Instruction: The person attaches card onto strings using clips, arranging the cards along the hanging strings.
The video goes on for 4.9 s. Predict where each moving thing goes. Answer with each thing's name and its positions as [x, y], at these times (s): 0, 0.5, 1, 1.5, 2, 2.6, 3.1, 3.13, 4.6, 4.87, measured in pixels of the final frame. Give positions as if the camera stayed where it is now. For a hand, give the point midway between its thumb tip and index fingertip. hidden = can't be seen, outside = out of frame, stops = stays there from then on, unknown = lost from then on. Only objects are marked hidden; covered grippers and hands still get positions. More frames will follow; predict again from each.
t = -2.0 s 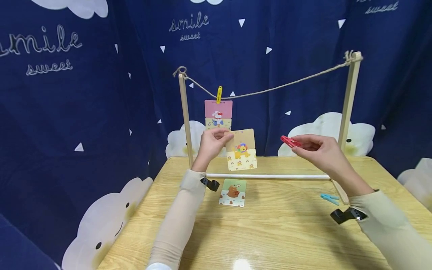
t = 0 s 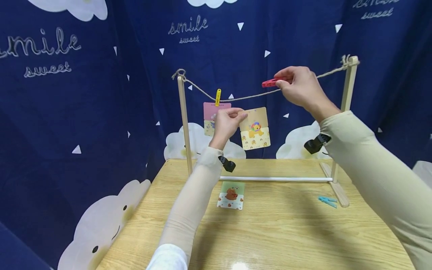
red clothespin: [272, 83] [266, 75] [266, 76] [261, 76] [256, 81] [253, 87] [254, 92] [254, 92] [255, 99] [255, 99]
right hand: [279, 78] [273, 70] [266, 72] [261, 76] [258, 75] [257, 81] [258, 86] [258, 86] [260, 94] [259, 94]

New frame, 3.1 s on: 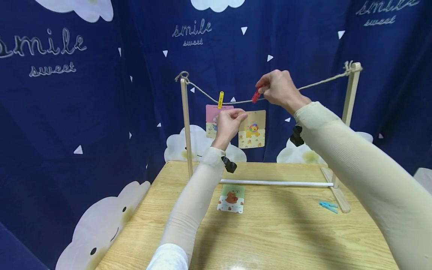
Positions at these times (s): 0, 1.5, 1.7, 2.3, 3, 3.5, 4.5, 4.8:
left hand: [249, 114] [251, 110] [251, 110] [251, 110] [245, 112] [241, 114] [235, 123] [234, 134]
right hand: [261, 89] [263, 97] [262, 98] [261, 96] [261, 96] [258, 95] [267, 106] [274, 116]

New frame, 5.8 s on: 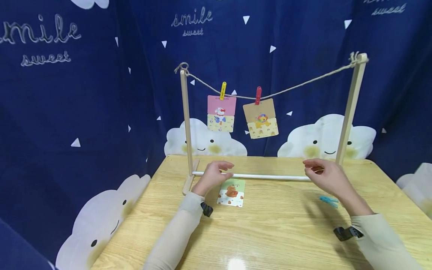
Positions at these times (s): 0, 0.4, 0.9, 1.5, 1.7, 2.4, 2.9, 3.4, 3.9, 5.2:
light blue clothespin: [329, 200] [329, 200] [329, 200] [328, 199] [327, 199] [326, 199] [324, 199] [324, 198] [320, 198] [311, 188]
left hand: [235, 170] [236, 177] [235, 181] [235, 183] [234, 184] stops
right hand: [305, 165] [318, 179] [327, 190] [331, 198] [330, 200] [329, 202] [326, 203] [326, 202] [321, 201] [313, 191]

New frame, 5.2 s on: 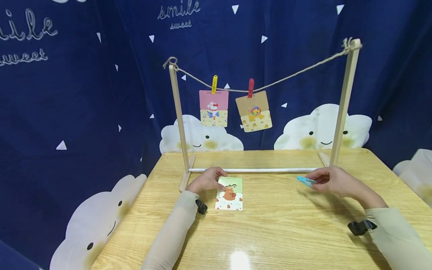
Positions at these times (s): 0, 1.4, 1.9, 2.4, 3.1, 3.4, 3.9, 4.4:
green and white bear card: [229, 194] [230, 187] [231, 184] [232, 181] [234, 177] [235, 175] stops
light blue clothespin: [306, 181] [306, 166] [305, 166] [304, 164] [303, 162] stops
left hand: [229, 182] [229, 172] [229, 169] [230, 167] [230, 163] stops
right hand: [310, 183] [310, 168] [309, 168] [309, 167] [309, 165] stops

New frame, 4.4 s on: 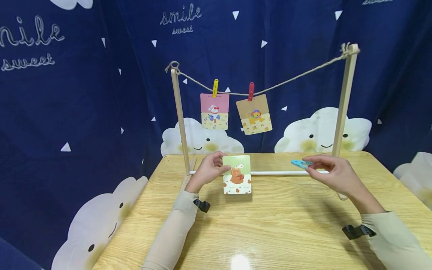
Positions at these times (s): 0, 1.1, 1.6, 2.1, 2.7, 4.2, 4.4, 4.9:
green and white bear card: [237, 175] [238, 171] [239, 169] [240, 168] [241, 167] [252, 151] [254, 150] [259, 144]
light blue clothespin: [301, 164] [299, 163] [299, 162] [300, 161] [300, 161] [305, 158] [306, 156] [308, 153]
left hand: [232, 164] [231, 162] [233, 161] [233, 160] [234, 159] [244, 144] [246, 141] [251, 135]
right hand: [307, 166] [307, 165] [306, 165] [307, 164] [308, 163] [314, 159] [315, 158] [317, 153]

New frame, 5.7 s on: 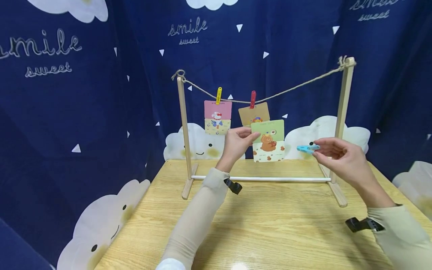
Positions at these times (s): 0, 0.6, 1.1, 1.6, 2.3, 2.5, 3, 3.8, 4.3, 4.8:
green and white bear card: [268, 141] [278, 135] [283, 131] [288, 128] [291, 121] [292, 119] stops
light blue clothespin: [308, 149] [310, 138] [310, 124] [307, 111] [305, 91] [304, 87] [302, 81] [297, 80] [293, 82] [292, 86]
left hand: [261, 132] [270, 126] [275, 122] [279, 119] [282, 114] [283, 112] stops
right hand: [316, 149] [319, 140] [319, 126] [317, 110] [315, 87] [313, 81] [311, 73] [306, 71] [300, 73] [300, 79]

